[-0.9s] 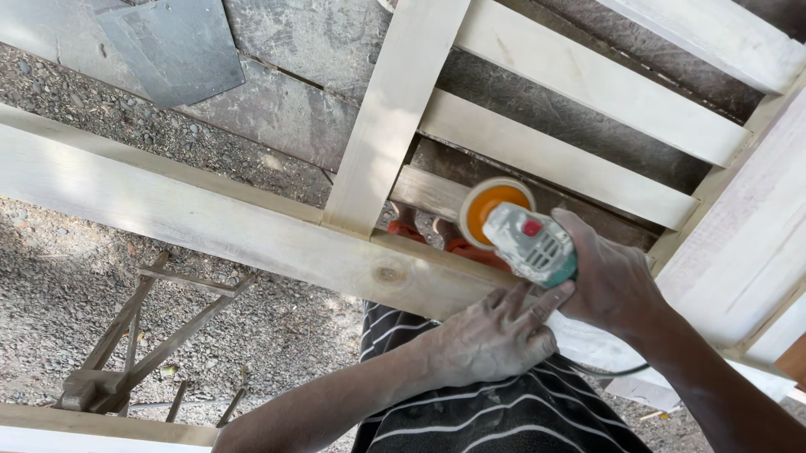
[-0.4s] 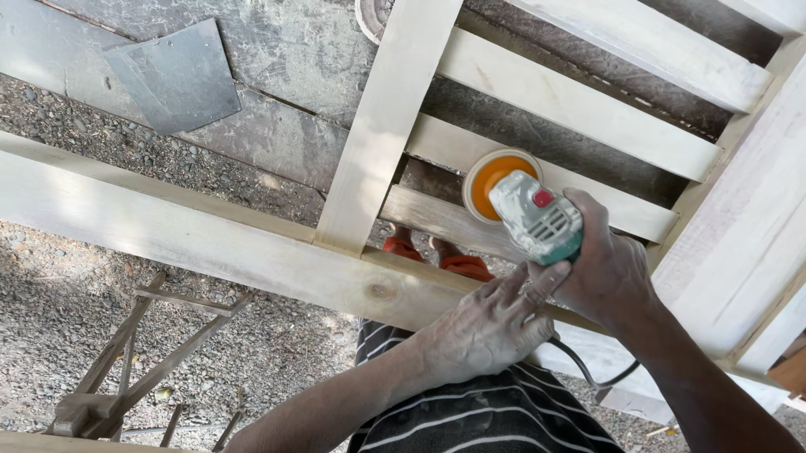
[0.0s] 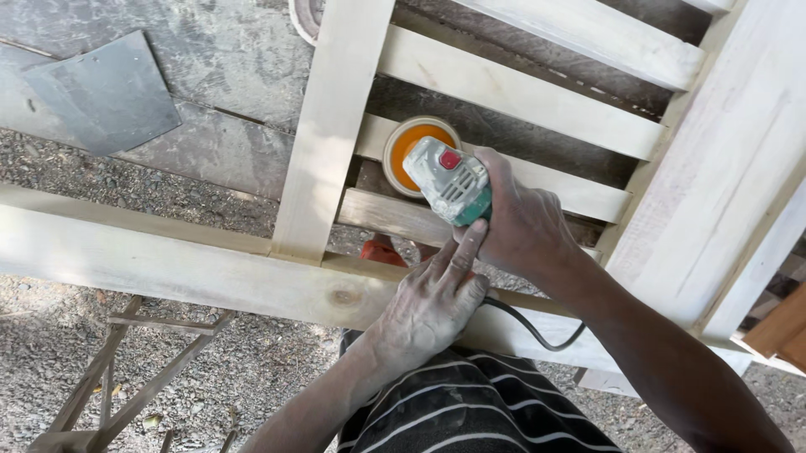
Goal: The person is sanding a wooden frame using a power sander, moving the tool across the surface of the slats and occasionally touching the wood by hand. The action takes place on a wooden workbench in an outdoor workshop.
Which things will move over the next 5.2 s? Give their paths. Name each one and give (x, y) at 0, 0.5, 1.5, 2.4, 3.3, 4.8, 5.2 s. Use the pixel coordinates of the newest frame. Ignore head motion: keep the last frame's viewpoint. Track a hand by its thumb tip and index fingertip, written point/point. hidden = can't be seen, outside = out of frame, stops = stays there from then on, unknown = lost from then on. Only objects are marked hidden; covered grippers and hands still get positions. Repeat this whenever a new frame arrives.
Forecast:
green power sander with orange disc: (445, 180) (533, 200) (641, 231) (579, 204) (420, 162) (410, 195) (419, 183)
left hand: (477, 287)/(476, 279) (555, 309)/(551, 297) (639, 337)/(620, 323) (585, 319)/(580, 299) (448, 278)/(441, 266) (423, 311)/(430, 276) (420, 301)/(439, 263)
right hand: (460, 222)/(483, 150) (538, 244)/(574, 179) (626, 271)/(681, 217) (568, 251)/(617, 187) (432, 210)/(463, 135) (413, 246)/(456, 185) (415, 230)/(459, 172)

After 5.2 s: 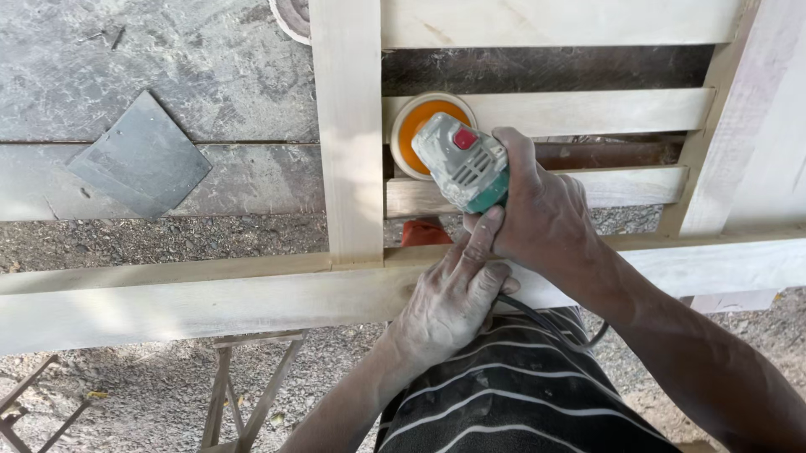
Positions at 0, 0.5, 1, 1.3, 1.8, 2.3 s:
green power sander with orange disc: (457, 161) (482, 140) (529, 149) (619, 139) (701, 136) (647, 145)
left hand: (494, 282)/(506, 242) (537, 267)/(536, 241) (584, 275)/(585, 231) (674, 274)/(658, 244) (725, 275)/(711, 246) (657, 286)/(654, 270)
right hand: (467, 211)/(498, 135) (487, 187)/(520, 114) (538, 199)/(571, 118) (614, 192)/(665, 114) (675, 190)/(749, 117) (623, 202)/(692, 134)

